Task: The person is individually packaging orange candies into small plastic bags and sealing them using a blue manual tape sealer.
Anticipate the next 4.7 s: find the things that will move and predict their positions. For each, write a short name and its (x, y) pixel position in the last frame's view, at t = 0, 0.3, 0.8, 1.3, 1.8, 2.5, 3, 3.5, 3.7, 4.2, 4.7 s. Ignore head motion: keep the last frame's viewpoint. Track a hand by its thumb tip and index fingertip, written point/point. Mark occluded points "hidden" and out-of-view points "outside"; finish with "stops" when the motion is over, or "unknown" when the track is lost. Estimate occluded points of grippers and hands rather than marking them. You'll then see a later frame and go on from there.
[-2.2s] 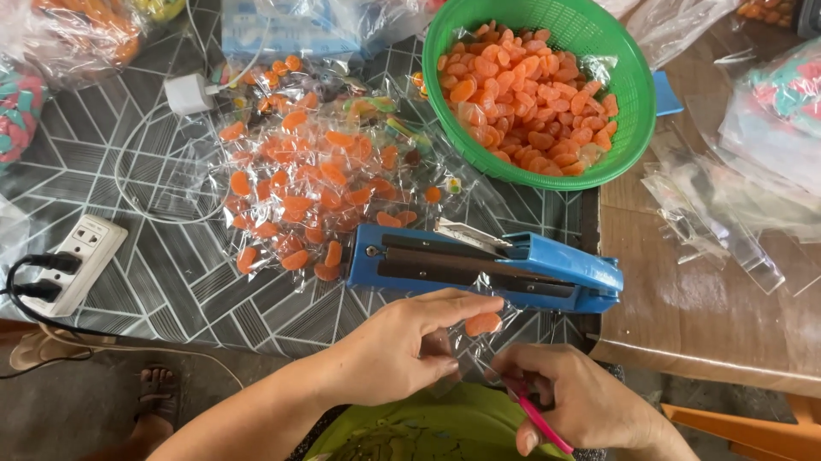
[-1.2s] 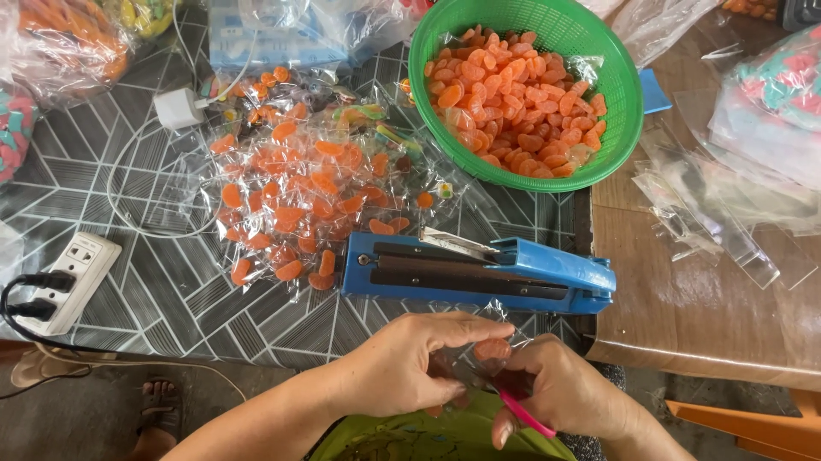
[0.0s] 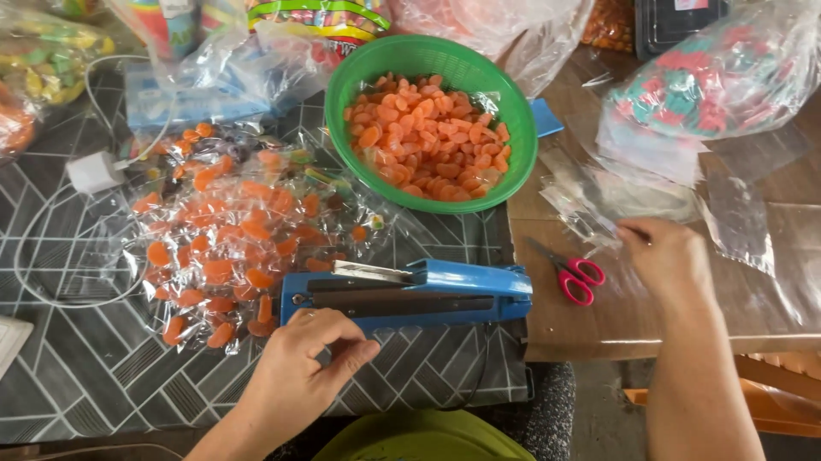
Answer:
small clear plastic bag: hidden hidden (612, 221) (652, 215) (465, 347) (397, 334) (400, 345) (404, 338) (380, 331) stops
left hand: (371, 350)/(370, 354) (395, 368)/(397, 369) (415, 392)/(419, 382) (442, 395)/(447, 382) (454, 341)/(462, 333) (398, 327)/(408, 321) (387, 328)/(399, 332) (389, 327)/(400, 314) (363, 320)/(377, 294) stops
right hand: (623, 232)/(620, 223) (574, 207)/(581, 202) (598, 210)/(611, 210) (682, 222)/(672, 221) (478, 374)/(474, 375) (709, 194)/(710, 196) (591, 231)/(610, 210) (464, 175)/(456, 168) (461, 170)/(436, 158) (457, 160)/(467, 160) (450, 158)/(458, 161)

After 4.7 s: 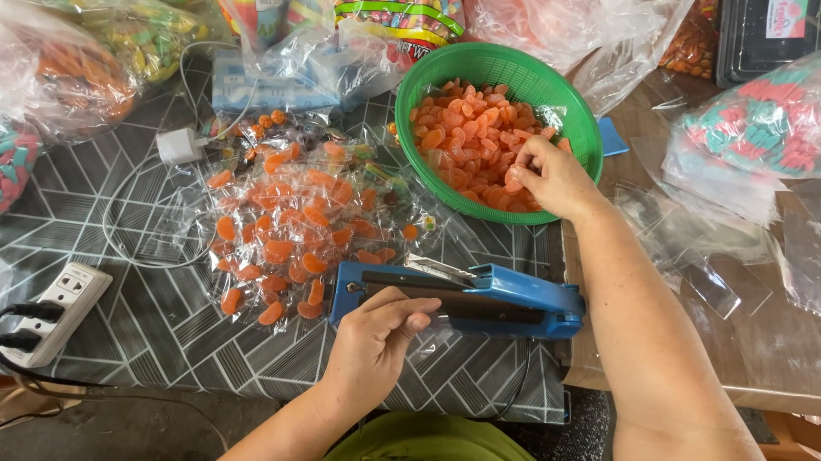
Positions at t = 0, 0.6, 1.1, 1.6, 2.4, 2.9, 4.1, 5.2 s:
small clear plastic bag: (432, 333) (435, 330) (458, 347) (459, 348) (488, 377) (440, 357) (445, 320) (459, 320)
orange candy: (514, 181) (525, 219) (460, 326) (457, 345) (445, 389) (440, 408) (441, 330) (459, 323)
left hand: (419, 318)/(435, 300) (421, 315)/(439, 298) (448, 341)/(459, 303) (459, 353)/(464, 312) (469, 400)/(475, 397) (452, 419)/(459, 408) (436, 333)/(433, 365) (449, 331)/(465, 334)
right hand: (514, 169)/(521, 173) (533, 209)/(539, 204) (463, 334)/(462, 330) (465, 354)/(460, 342) (521, 359)/(519, 336) (442, 337)/(453, 311) (418, 382)/(438, 286) (436, 259)/(426, 211)

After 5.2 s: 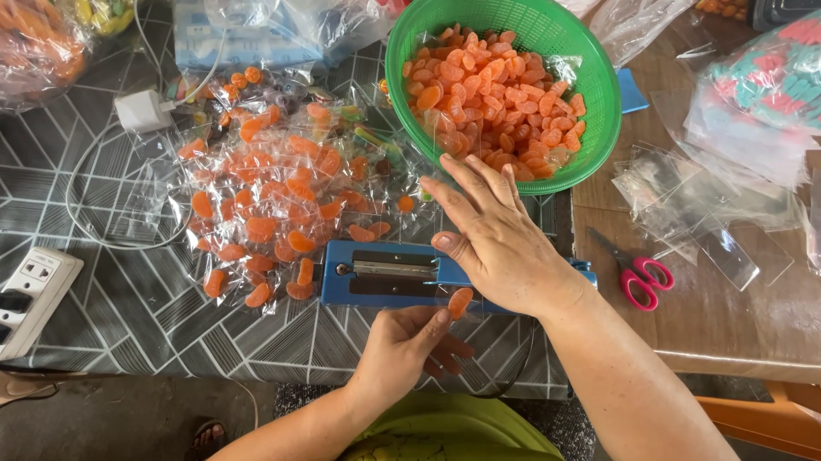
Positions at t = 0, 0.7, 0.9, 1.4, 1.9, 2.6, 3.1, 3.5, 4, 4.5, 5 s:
left hand: (448, 312)/(465, 312) (457, 316)/(466, 319) (462, 318)/(468, 324) (467, 321)/(465, 339) (467, 319)/(464, 339) (461, 311)/(464, 335) (458, 310)/(466, 326) (456, 309)/(468, 324) (456, 308)/(469, 325) (457, 306)/(467, 328) (450, 310)/(468, 313)
right hand: (434, 237)/(422, 181) (430, 236)/(419, 182) (430, 235)/(418, 182) (430, 231)/(417, 175) (430, 232)/(417, 176) (431, 230)/(420, 175) (493, 227)/(495, 190) (504, 312)/(493, 282) (500, 316)/(480, 278) (489, 308)/(456, 276) (513, 314)/(483, 286)

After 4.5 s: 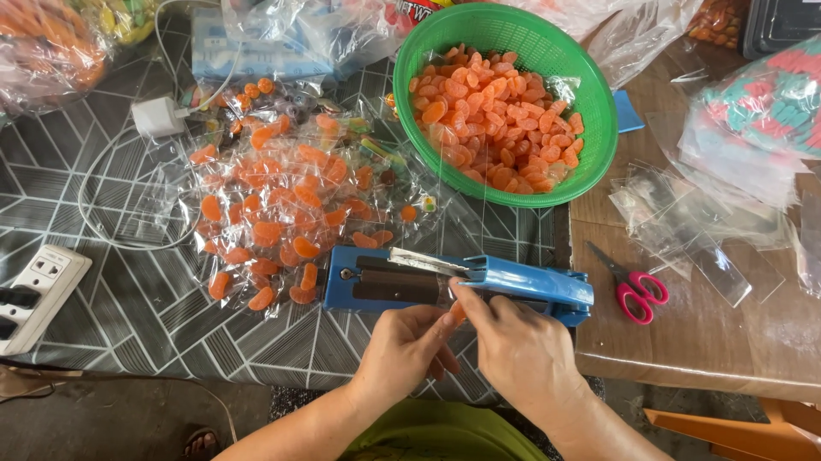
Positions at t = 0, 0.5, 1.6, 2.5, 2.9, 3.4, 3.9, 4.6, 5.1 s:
small clear plastic bag: (459, 295) (463, 296) (466, 296) (460, 319) (459, 294) (463, 305) stops
orange candy: (458, 311) (462, 310) (467, 313) (462, 342) (458, 326) stops
left hand: (458, 312)/(467, 335) (450, 316)/(468, 320) (463, 322)/(443, 321) (455, 341)/(451, 348) (463, 333)/(466, 341) (469, 330)/(473, 343) stops
right hand: (488, 316)/(457, 283) (512, 322)/(483, 294) (479, 320)/(456, 326) (471, 326)/(473, 334) (551, 262)/(552, 255) (466, 238)/(448, 206) (457, 241)/(442, 210) stops

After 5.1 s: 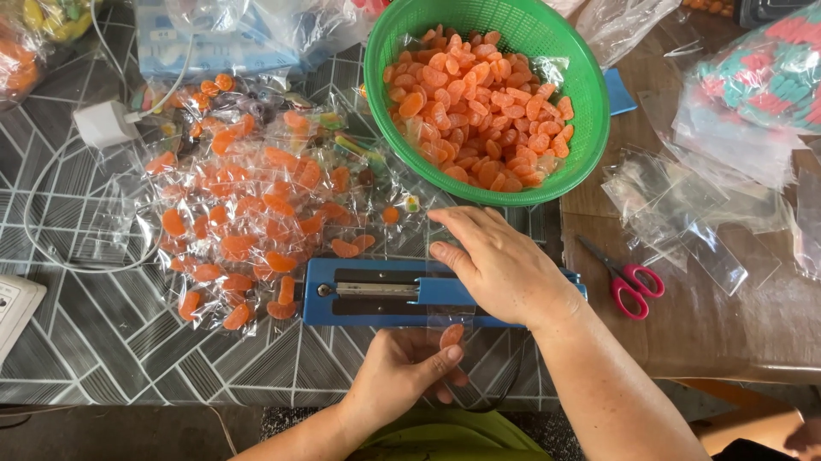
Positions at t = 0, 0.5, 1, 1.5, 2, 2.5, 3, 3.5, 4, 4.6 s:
small clear plastic bag: (452, 318) (450, 316) (451, 318) (449, 302) (448, 289) (446, 284) (449, 302) (453, 304) (455, 316) (458, 322)
orange candy: (452, 336) (451, 334) (452, 332) (451, 333) (451, 335) (452, 338) (453, 340) (457, 336) (454, 342) (454, 358)
left hand: (460, 346)/(465, 350) (461, 347)/(467, 347) (461, 339)/(466, 351) (455, 331)/(464, 351) (453, 335)/(468, 351) (453, 336)/(461, 358) (455, 338)/(470, 354) (447, 343)/(442, 374) (434, 287)/(431, 279) (444, 300)/(453, 292)
right hand: (436, 246)/(429, 215) (437, 244)/(429, 214) (443, 240)/(434, 214) (515, 282)/(519, 274) (462, 337)/(444, 292) (465, 341)/(428, 294) (503, 331)/(478, 299) (472, 337)/(451, 333) (470, 333)/(452, 345) (465, 351)/(453, 360)

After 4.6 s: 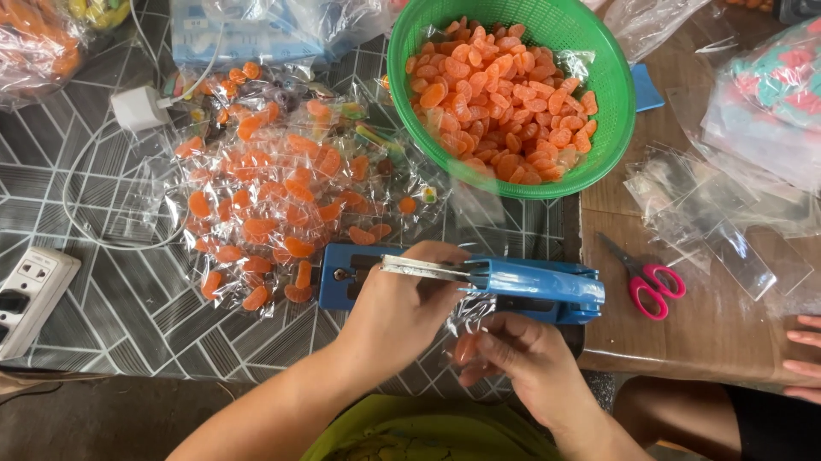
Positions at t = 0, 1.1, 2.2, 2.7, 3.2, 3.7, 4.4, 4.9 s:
small clear plastic bag: (472, 310) (444, 306) (438, 314) (448, 333) (443, 342) (460, 333) (453, 348) (460, 352)
orange candy: (467, 346) hidden (427, 360) (428, 370) hidden hidden hidden hidden
orange candy: hidden hidden hidden hidden hidden (516, 138) (545, 138) (506, 323)
left hand: (460, 287)/(469, 279) (431, 336)/(445, 344) (440, 304)/(444, 306) (432, 327)/(450, 319) (443, 332)/(449, 335) (446, 322)/(464, 307) (450, 331)/(466, 322) (456, 338)/(471, 324)
right hand: (479, 339)/(466, 348) (450, 366)/(460, 378) (446, 355)/(440, 361) (597, 176)/(585, 170) (521, 142)/(515, 136) (529, 135)/(524, 128) (540, 145)/(538, 129) (505, 331)/(503, 320)

